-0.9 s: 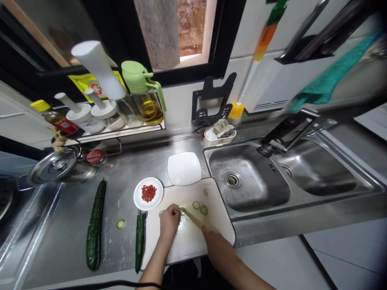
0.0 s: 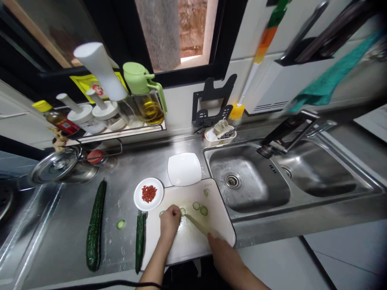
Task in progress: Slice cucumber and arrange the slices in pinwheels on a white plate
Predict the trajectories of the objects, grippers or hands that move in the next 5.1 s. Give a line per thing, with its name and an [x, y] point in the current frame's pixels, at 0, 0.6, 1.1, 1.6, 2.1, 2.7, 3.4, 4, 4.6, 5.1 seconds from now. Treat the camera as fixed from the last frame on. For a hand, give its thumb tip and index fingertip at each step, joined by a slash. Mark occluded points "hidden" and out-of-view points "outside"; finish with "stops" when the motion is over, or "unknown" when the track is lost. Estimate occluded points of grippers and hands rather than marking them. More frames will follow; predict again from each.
thin round cucumber slice: [182, 212] [163, 215] [164, 215] [163, 215] [163, 215] [163, 215] [163, 215] [163, 215] hidden hidden
thin round cucumber slice: [196, 205] [196, 205] [196, 205] [196, 205] [198, 206] [185, 211] [184, 211] [184, 211] [177, 211] [164, 215]
left hand: [179, 212]/[183, 212] [159, 216]/[160, 216] [161, 216]/[161, 214] [195, 207]/[195, 206] [196, 207]/[198, 207] [182, 211]/[184, 214] [181, 211]/[184, 213] [180, 211]/[184, 214] [177, 212]/[179, 214] [160, 217]/[162, 217]
right hand: [222, 249]/[210, 236] [227, 252]/[213, 237] [226, 252]/[214, 239] [225, 251]/[214, 241] [226, 250]/[214, 240] [223, 246]/[211, 235] [218, 242]/[208, 232] [213, 239]/[205, 230] [226, 252]/[214, 239] [225, 252]/[213, 239]

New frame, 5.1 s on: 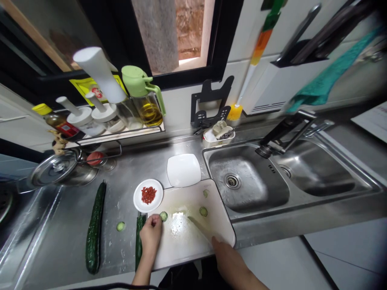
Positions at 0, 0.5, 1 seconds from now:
left hand: [160, 219]/[161, 218] [190, 209]/[191, 207] [203, 211]/[205, 211]

